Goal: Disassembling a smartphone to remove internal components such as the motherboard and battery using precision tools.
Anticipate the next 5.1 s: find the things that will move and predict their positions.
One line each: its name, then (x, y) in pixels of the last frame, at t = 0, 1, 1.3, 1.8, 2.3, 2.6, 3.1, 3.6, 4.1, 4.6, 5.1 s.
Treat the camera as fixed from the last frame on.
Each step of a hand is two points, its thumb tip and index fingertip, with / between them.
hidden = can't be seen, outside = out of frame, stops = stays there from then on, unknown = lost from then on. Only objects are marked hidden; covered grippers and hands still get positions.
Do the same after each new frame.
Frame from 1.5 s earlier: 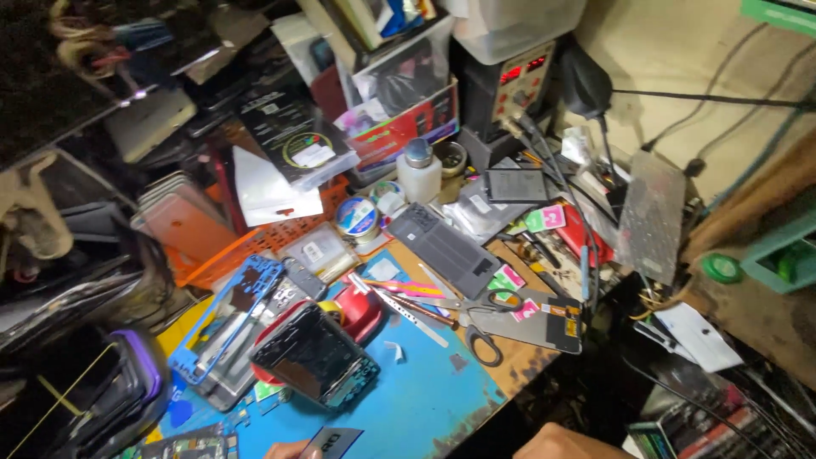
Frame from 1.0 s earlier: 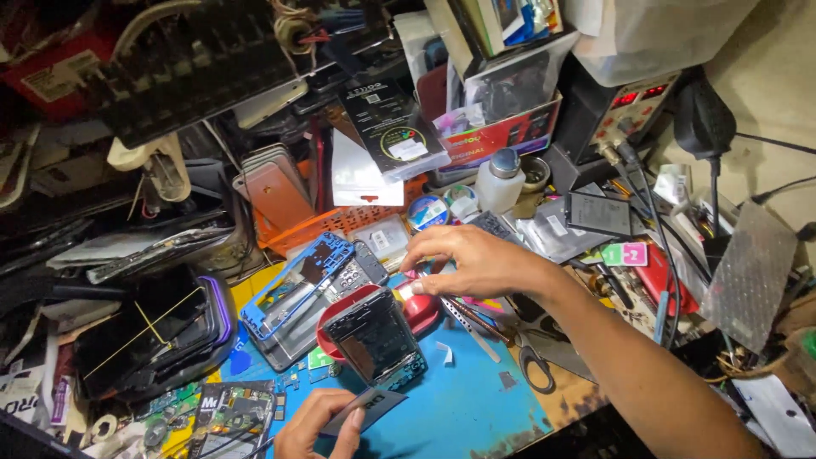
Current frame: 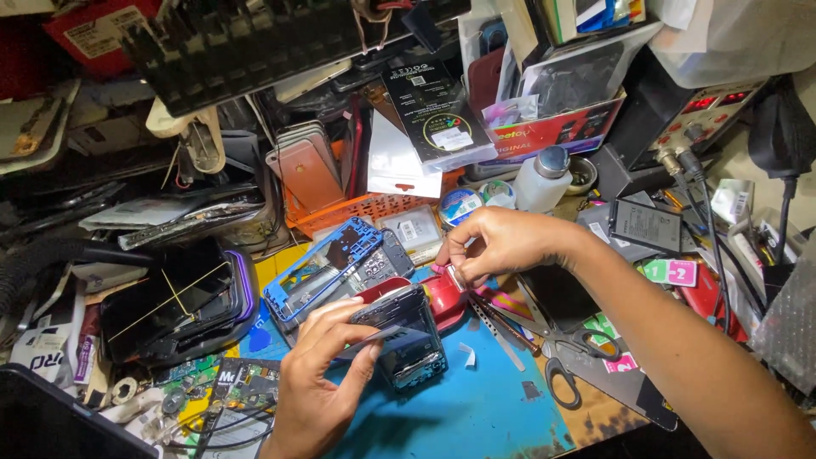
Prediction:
thin PRO-logo pry card: (367, 342) (365, 340) (366, 351) (416, 405) (418, 383) (418, 377) (418, 383) (413, 380) (407, 375) stops
left hand: (375, 345)/(377, 336) (374, 344)/(377, 334) (353, 359)/(355, 349) (422, 410)/(421, 401) (399, 392)/(386, 398) (401, 393)/(389, 401) (402, 395)/(392, 402) (397, 390)/(385, 400) stops
right hand: (464, 275)/(468, 270) (478, 275)/(468, 277) (470, 241)/(462, 236) (441, 396)/(448, 360) (445, 372)/(455, 339) (457, 374)/(461, 350) (436, 394)/(438, 373) (430, 390)/(437, 376) (417, 379)/(430, 377) stops

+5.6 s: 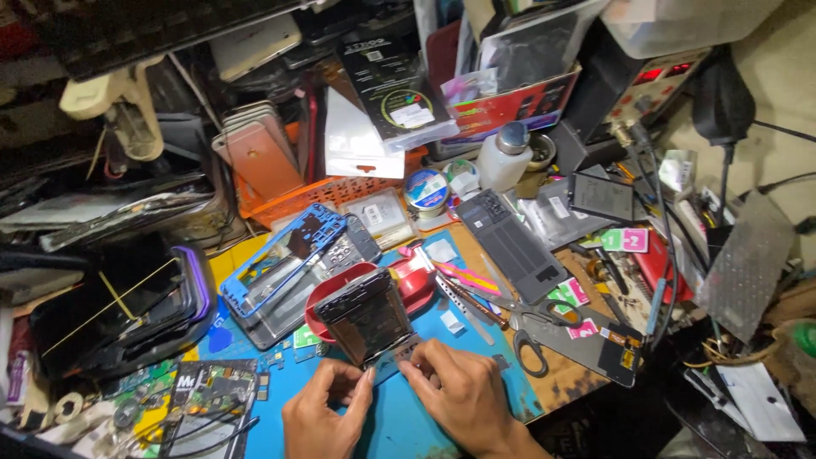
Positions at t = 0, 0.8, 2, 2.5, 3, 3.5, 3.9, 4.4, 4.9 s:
copper-brown precision screwdriver: (476, 301) (476, 301) (476, 301) (476, 301) (476, 301) (476, 303) (491, 312) (433, 388) (383, 392)
right hand: (402, 371)/(419, 370) (593, 319)/(594, 309) (417, 359)/(421, 335) (452, 361)/(452, 333) (525, 326)/(520, 306) (482, 320)/(484, 300) (512, 327)/(500, 313) (464, 387)/(451, 381) (392, 393)/(387, 383)

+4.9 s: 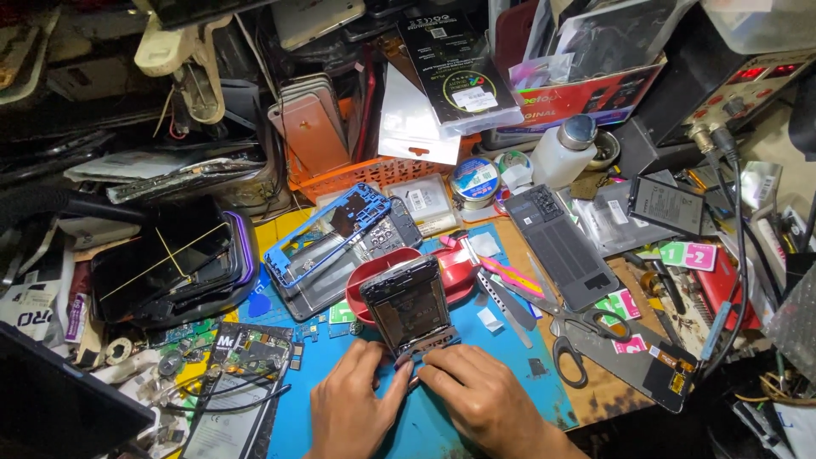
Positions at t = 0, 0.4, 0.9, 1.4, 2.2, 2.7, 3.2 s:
left hand: (409, 366)/(390, 363) (411, 370)/(391, 362) (411, 377)/(386, 353) (403, 385)/(381, 393) (406, 393)/(382, 381) (405, 397)/(379, 367) (404, 402)/(375, 360)
right hand: (426, 382)/(421, 371) (443, 376)/(443, 357) (434, 378)/(439, 358) (437, 370)/(448, 364) (452, 385)/(457, 364) unknown

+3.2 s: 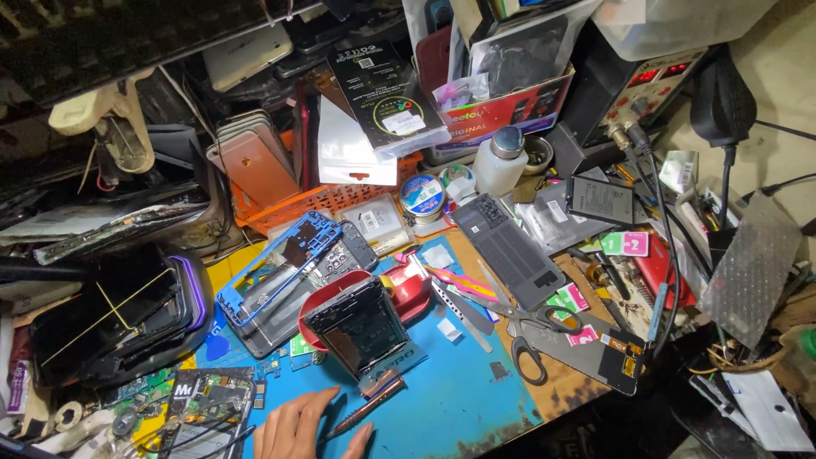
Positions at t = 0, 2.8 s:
left hand: (372, 425)/(339, 387) (349, 439)/(350, 433)

